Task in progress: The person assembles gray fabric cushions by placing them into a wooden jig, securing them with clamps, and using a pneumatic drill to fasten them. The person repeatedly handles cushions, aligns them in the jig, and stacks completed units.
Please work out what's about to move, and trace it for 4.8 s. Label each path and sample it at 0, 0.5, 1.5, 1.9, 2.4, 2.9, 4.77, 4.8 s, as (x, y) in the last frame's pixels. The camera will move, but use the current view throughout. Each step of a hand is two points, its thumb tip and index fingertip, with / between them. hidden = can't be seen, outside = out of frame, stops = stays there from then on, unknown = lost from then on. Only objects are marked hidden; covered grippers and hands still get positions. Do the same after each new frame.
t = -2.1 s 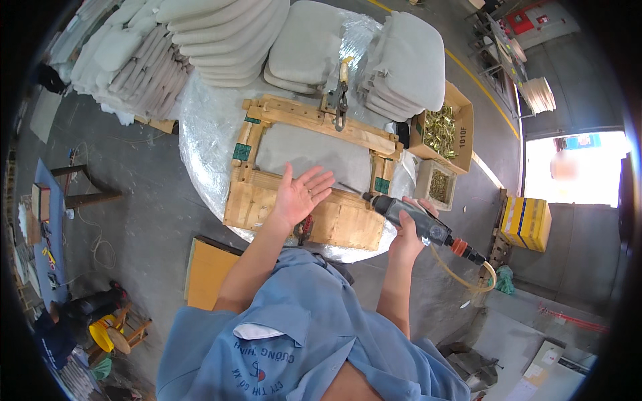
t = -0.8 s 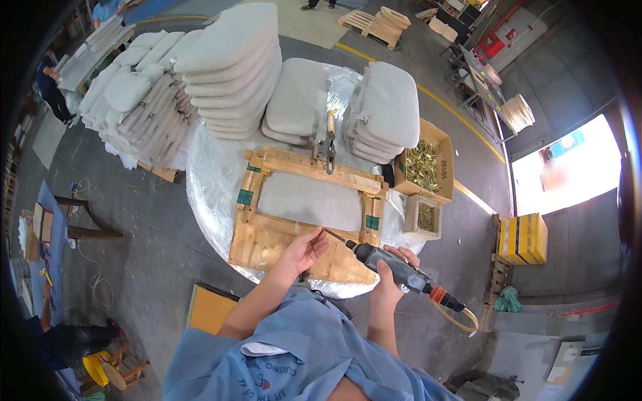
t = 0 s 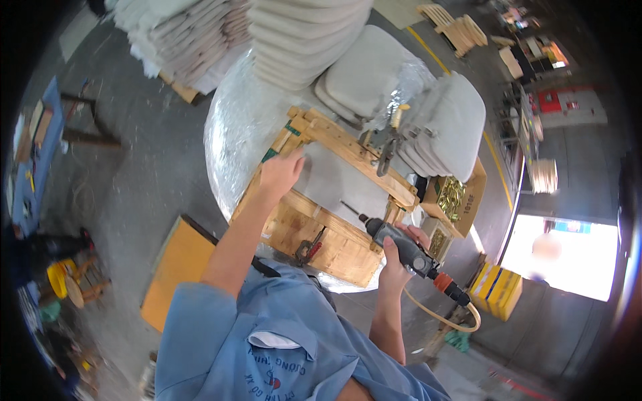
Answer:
pneumatic drill: (406, 249) (364, 162) (351, 153) (343, 114) (346, 156) (387, 261) (418, 317) (418, 317)
left hand: (301, 159)/(299, 155) (298, 162)/(298, 159) (301, 159)/(298, 159) (301, 158)/(299, 158) (298, 157)/(296, 149) (303, 162)/(306, 162) (349, 222)/(355, 218) (349, 224)/(354, 220)
right hand: (385, 237)/(411, 228) (337, 154)/(362, 138) (324, 145)/(345, 130) (313, 120)/(325, 108) (318, 150)/(338, 136) (377, 256)/(398, 247) (415, 311)/(433, 299) (415, 311)/(432, 298)

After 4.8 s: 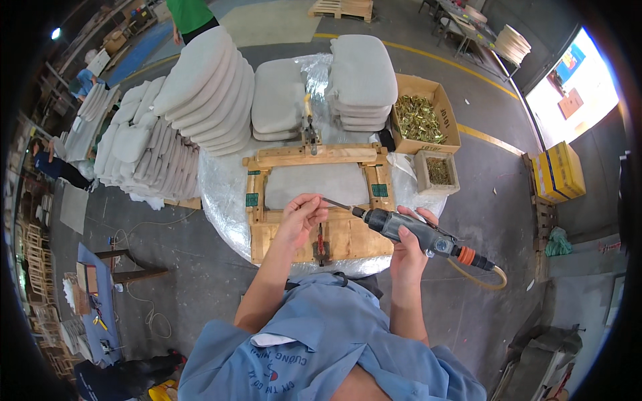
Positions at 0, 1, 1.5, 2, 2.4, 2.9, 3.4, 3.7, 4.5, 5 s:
pneumatic drill: (416, 234) (325, 170) (265, 152) (248, 147) (266, 147) (425, 207) (403, 188) (403, 190) stops
yellow-handled toggle clamp: (310, 125) (310, 125) (310, 125) (310, 125) (310, 125) (310, 125) (310, 125) (310, 125) (308, 112) (308, 117)
left hand: (313, 199)/(318, 195) (269, 184)/(248, 186) (272, 185)/(256, 189) (272, 186)/(257, 190) (270, 185)/(255, 187) (267, 187)/(250, 190) (261, 191)/(244, 193) (264, 193)/(246, 195) (268, 188)/(251, 192) (269, 187)/(251, 188)
right hand: (403, 229)/(421, 207) (321, 180)/(334, 155) (268, 161)/(274, 142) (254, 161)/(255, 144) (271, 160)/(274, 141) (440, 208)/(430, 206) (415, 201)/(403, 199) (386, 159)/(377, 161) (324, 75)/(310, 92) (320, 224)/(319, 231)

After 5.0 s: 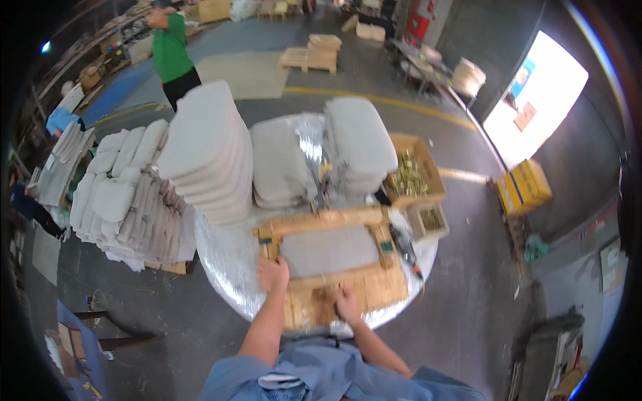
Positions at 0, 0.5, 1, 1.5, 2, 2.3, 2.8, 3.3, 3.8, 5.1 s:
wooden clamping bar: (321, 221) (321, 221) (321, 221) (329, 227) (249, 275) (243, 283) (248, 274) (260, 245) stops
gray fabric cushion: (328, 251) (328, 251) (328, 251) (334, 258) (333, 249) (333, 237) (336, 243) (327, 215) (267, 301) (371, 129)
left hand: (282, 258)/(261, 260) (325, 298)/(324, 279) (329, 293)/(330, 275) (305, 246)/(303, 227) (251, 314)/(234, 307) (255, 311)/(238, 308) (256, 287)/(236, 281) (258, 238)/(270, 229) (263, 248)/(286, 255) (266, 187)/(262, 195)
right hand: (338, 288)/(336, 294) (360, 329)/(358, 332) (350, 303)/(349, 303) (345, 269)/(345, 273) (340, 251)/(340, 257) (341, 230)/(349, 237) (333, 236)/(335, 237) (303, 286)/(317, 260) (343, 305)/(336, 304) (372, 323)/(368, 324)

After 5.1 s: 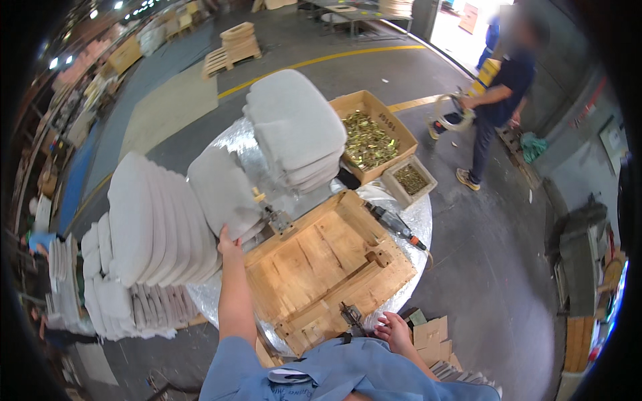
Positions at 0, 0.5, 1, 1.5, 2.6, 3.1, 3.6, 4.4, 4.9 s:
gray fabric cushion: (225, 192) (222, 188) (218, 194) (223, 186) (252, 362) (305, 333) (340, 261) (315, 256) (303, 265)
left hand: (222, 225)/(225, 232) (227, 210)/(225, 212) (240, 216)/(227, 225) (225, 217)/(221, 216) (316, 318)/(313, 289) (309, 327)/(303, 316) (283, 305)/(275, 301) (304, 307)/(285, 304) (349, 214)/(333, 211)
right hand: (385, 314)/(382, 314) (377, 309)/(375, 309) (382, 313)/(381, 314) (381, 312)/(380, 310) (301, 361)/(285, 323) (384, 309)/(380, 294) (408, 248)/(396, 246) (373, 253)/(374, 263) (361, 214)/(362, 212)

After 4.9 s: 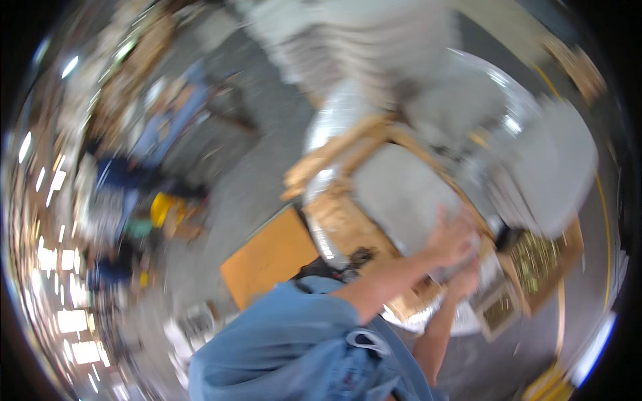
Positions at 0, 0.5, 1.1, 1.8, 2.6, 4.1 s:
gray fabric cushion: (411, 203) (420, 203) (418, 203) (410, 211) (405, 210) (418, 214)
left hand: (469, 248)/(471, 229) (474, 243)/(474, 229) (418, 185)/(408, 164) (388, 172)/(384, 160) (409, 171)/(418, 149) (416, 169)/(422, 148)
right hand: (467, 259)/(468, 260) (483, 259)/(485, 258) (469, 212)/(478, 210) (459, 217)/(470, 212) (447, 215)/(470, 204) (368, 253)/(372, 262)

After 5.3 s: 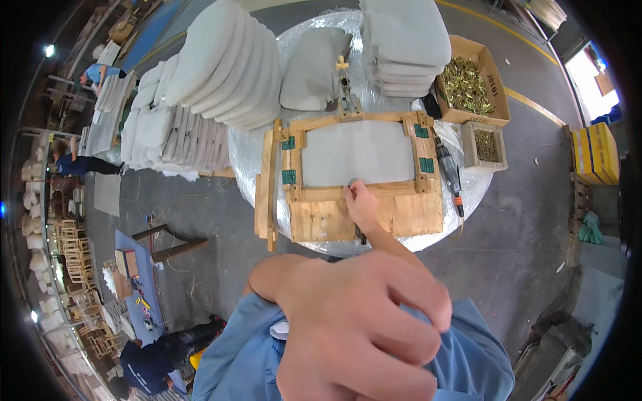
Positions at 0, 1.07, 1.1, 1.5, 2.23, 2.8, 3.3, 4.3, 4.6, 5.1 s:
wooden clamping bar: (267, 184) (267, 184) (267, 184) (267, 184) (267, 176) (268, 196) (280, 207) (350, 126) (349, 125) (347, 130)
yellow-handled toggle clamp: (346, 90) (346, 90) (346, 90) (346, 90) (330, 93) (327, 84) (329, 91) (337, 95) stops
left hand: outside (310, 187)/(291, 181) (309, 189)/(289, 182) (310, 184)/(289, 178) (275, 219)/(258, 213) (278, 239)/(266, 238) (273, 269)/(259, 268) (351, 139)/(340, 126) (360, 134)/(349, 124) (363, 140)/(358, 129)
right hand: (346, 189)/(352, 192) (394, 133)/(396, 118) (394, 135)/(395, 119) (394, 130)/(393, 115) (311, 69)/(316, 68) (311, 71)/(316, 70) (311, 74)/(315, 71) (315, 67)/(320, 64) (317, 64)/(322, 61) (319, 62)/(323, 58)

